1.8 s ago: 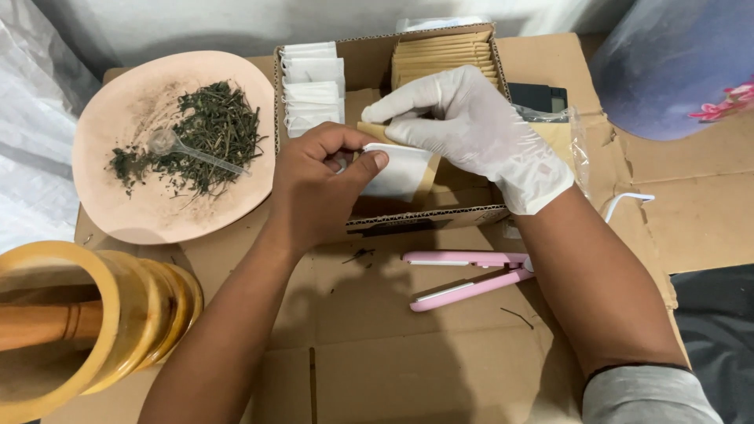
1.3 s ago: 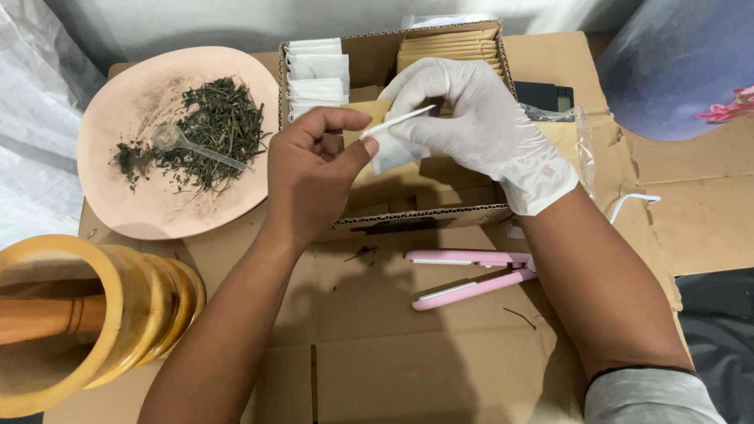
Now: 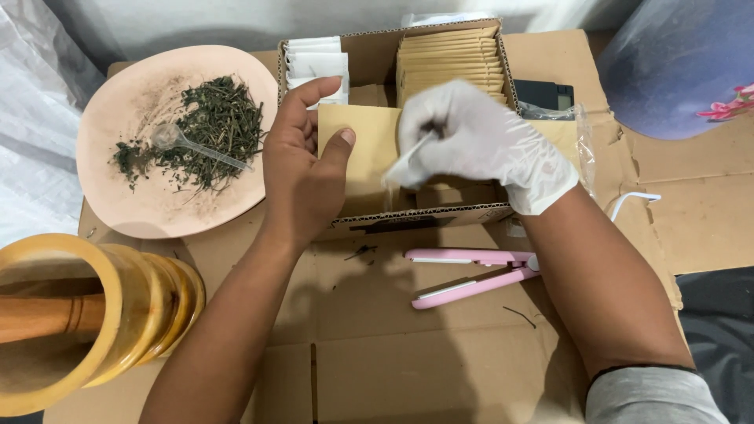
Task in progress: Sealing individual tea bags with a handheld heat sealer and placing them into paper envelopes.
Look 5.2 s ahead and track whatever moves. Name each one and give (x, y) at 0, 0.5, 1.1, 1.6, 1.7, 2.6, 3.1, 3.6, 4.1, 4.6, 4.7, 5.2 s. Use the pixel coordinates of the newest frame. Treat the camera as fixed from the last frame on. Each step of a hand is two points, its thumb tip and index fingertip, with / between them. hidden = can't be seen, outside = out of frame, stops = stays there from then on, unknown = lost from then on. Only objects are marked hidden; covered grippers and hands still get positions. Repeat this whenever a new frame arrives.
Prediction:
white tea bag: (406, 163) (403, 160) (408, 168) (408, 175) (407, 176) (411, 175) (410, 175) (408, 176) stops
brown paper envelope: (363, 153) (368, 148) (373, 161) (372, 165) (372, 166) (381, 163) (386, 162) (383, 164) (379, 163) (379, 171) stops
left hand: (348, 135)/(342, 86) (366, 141)/(334, 99) (369, 143)/(358, 114) (381, 155)/(364, 133) (382, 157)/(368, 141) (377, 144)/(378, 130) (376, 147)/(376, 141) (374, 147)/(373, 141) (378, 150)/(375, 116) (383, 154)/(371, 142) (384, 155)/(371, 145) (386, 156)/(370, 133)
right hand: (399, 175)/(411, 166) (409, 165)/(395, 160) (418, 161)/(405, 172) (404, 174)/(398, 173) (414, 171)/(398, 177) (416, 165)/(407, 177) (400, 172)/(408, 179) (410, 166)/(408, 179) (406, 167)/(410, 180) (409, 171)/(403, 181) stops

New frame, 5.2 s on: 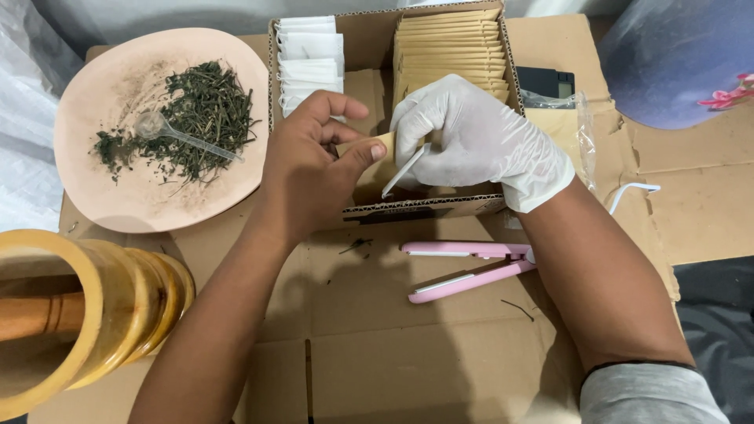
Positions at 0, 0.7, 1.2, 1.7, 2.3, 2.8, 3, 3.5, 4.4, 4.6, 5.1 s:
white tea bag: (404, 172) (423, 124) (418, 131) (431, 148) (430, 154) stops
brown paper envelope: (373, 164) (358, 132) (355, 143) (380, 158) (383, 155) (389, 159) (388, 159) (390, 160) (390, 163) stops
left hand: (380, 146)/(364, 121) (345, 117)/(323, 99) (349, 115)/(346, 102) (380, 147)/(357, 94) (372, 130)/(370, 117) (371, 135)/(373, 133) (372, 134)/(372, 136) (373, 136)/(375, 139) (375, 137)/(373, 140) (373, 137)/(373, 142) (380, 145)/(378, 141)
right hand: (408, 161)/(396, 174) (439, 98)/(399, 93) (415, 143)/(390, 121) (393, 135)/(386, 131) (381, 133)/(392, 139) (388, 138)/(393, 142) stops

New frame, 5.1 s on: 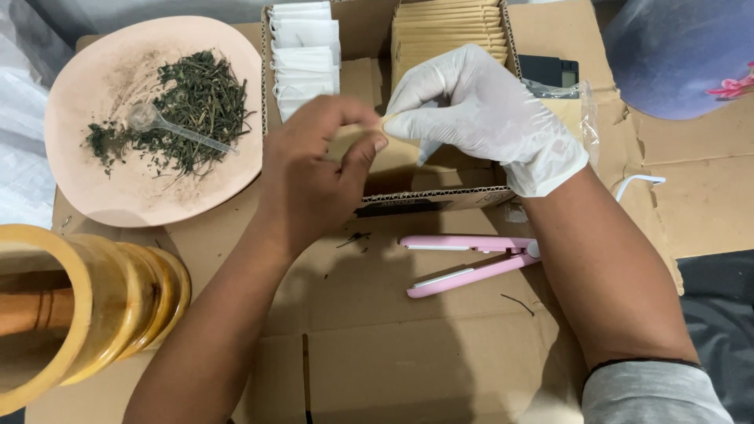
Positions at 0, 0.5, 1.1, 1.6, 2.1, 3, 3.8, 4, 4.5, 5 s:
white tea bag: (428, 150) hidden hidden (424, 159) (425, 162) (427, 166) (430, 166) (431, 165) (430, 166) hidden
left hand: (377, 135)/(375, 131) (377, 139)/(350, 106) (373, 137)/(351, 97) (374, 139)/(349, 123) (376, 130)/(382, 128) (384, 138)/(377, 123) (386, 134)/(389, 126) (384, 134)/(387, 132) (383, 131)/(385, 126) (377, 133)/(383, 125)
right hand: (384, 129)/(388, 133) (380, 130)/(372, 119) (380, 121)/(387, 121) (381, 151)/(397, 153) (374, 141)/(397, 149) (374, 152)/(417, 168) (375, 149)/(416, 164) (377, 151)/(421, 162) (373, 151)/(418, 156) (368, 146)/(435, 143)

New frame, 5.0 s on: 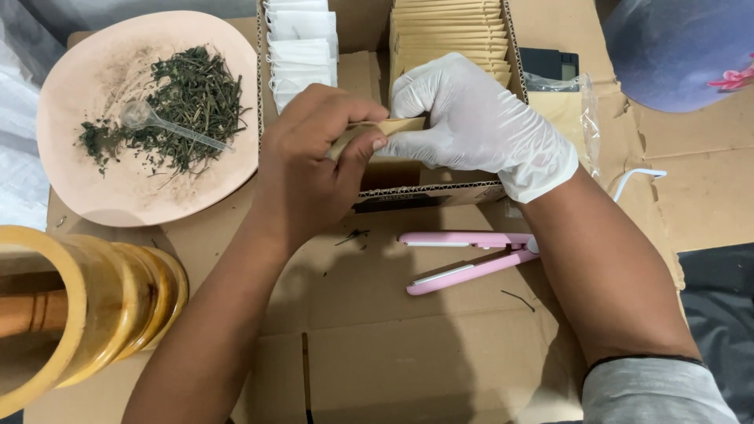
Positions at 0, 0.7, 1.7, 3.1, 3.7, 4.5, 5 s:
white tea bag: hidden hidden (434, 144) (412, 134) (415, 132) (409, 153) (409, 153)
brown paper envelope: (383, 139) (384, 149) (394, 149) (369, 146) (370, 146) (376, 151) (348, 123)
left hand: (374, 129)/(381, 120) (374, 126)/(381, 142) (374, 130)/(369, 134) (344, 115)/(339, 127) (347, 113)/(342, 125) (369, 129)/(365, 143) (388, 143)/(334, 52)
right hand: (366, 142)/(433, 138) (371, 145)/(398, 140) (381, 101)/(432, 133) (416, 112)/(368, 71) (404, 94)/(374, 68) (374, 130)/(371, 112) (376, 105)/(387, 100)

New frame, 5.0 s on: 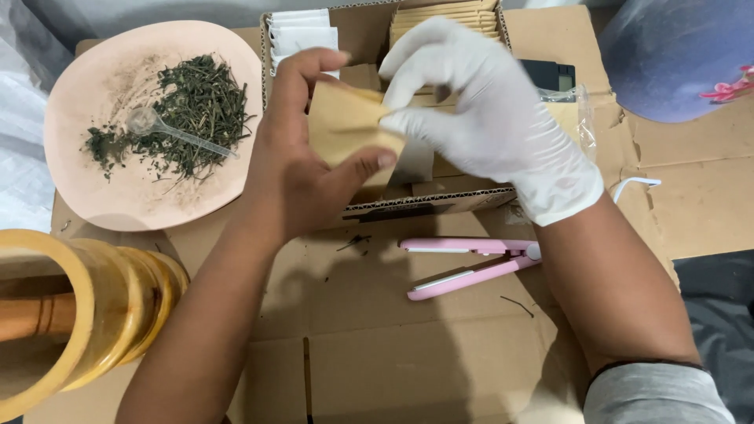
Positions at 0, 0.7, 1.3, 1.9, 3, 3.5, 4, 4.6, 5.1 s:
brown paper envelope: (353, 132) (366, 120) (366, 87) (374, 130) (382, 121) (381, 115) (379, 127) (385, 108) (387, 109)
left hand: (392, 151)/(340, 64) (360, 154)/(358, 100) (376, 142)/(318, 42) (407, 127)/(322, 36) (406, 135)/(325, 35) (377, 146)/(341, 47) (377, 151)/(351, 71) (381, 157)/(348, 73) (384, 165)/(359, 76)
right hand: (380, 114)/(391, 110) (392, 123)/(400, 121) (377, 94)/(375, 95) (372, 191)/(337, 165) (379, 176)/(339, 151) (383, 172)/(345, 132) (388, 163)/(343, 165) (395, 135)/(362, 119) (397, 148)/(381, 124)

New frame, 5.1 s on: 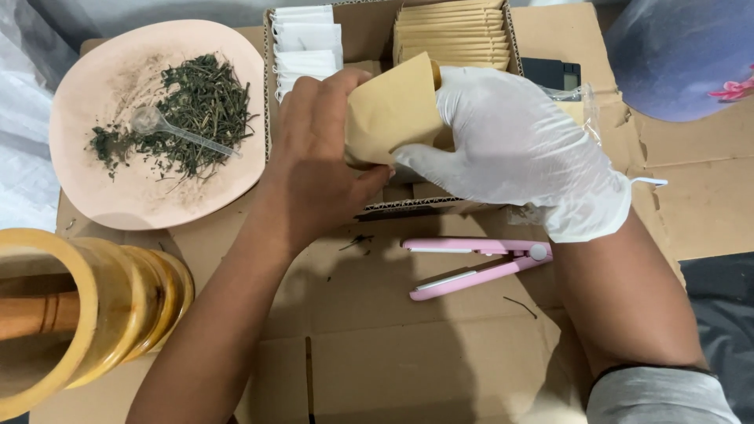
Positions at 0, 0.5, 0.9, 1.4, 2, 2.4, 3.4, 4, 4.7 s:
brown paper envelope: (392, 111) (393, 111) (392, 115) (380, 124) (371, 124) (375, 127) (384, 140) (388, 146) (394, 156)
left hand: (388, 167)/(364, 78) (384, 166)/(365, 81) (389, 165)/(362, 84) (423, 160)/(354, 59) (403, 164)/(347, 76) (408, 168)/(366, 98) (402, 161)/(378, 140) (390, 144)/(367, 160) (370, 148)/(375, 129)
right hand: (402, 150)/(386, 126) (393, 145)/(376, 116) (387, 158)/(372, 156) (381, 152)/(389, 151) (376, 161)/(373, 129) (376, 158)/(398, 150) (389, 120)/(381, 117) (388, 123)/(383, 119) (411, 146)/(406, 140)

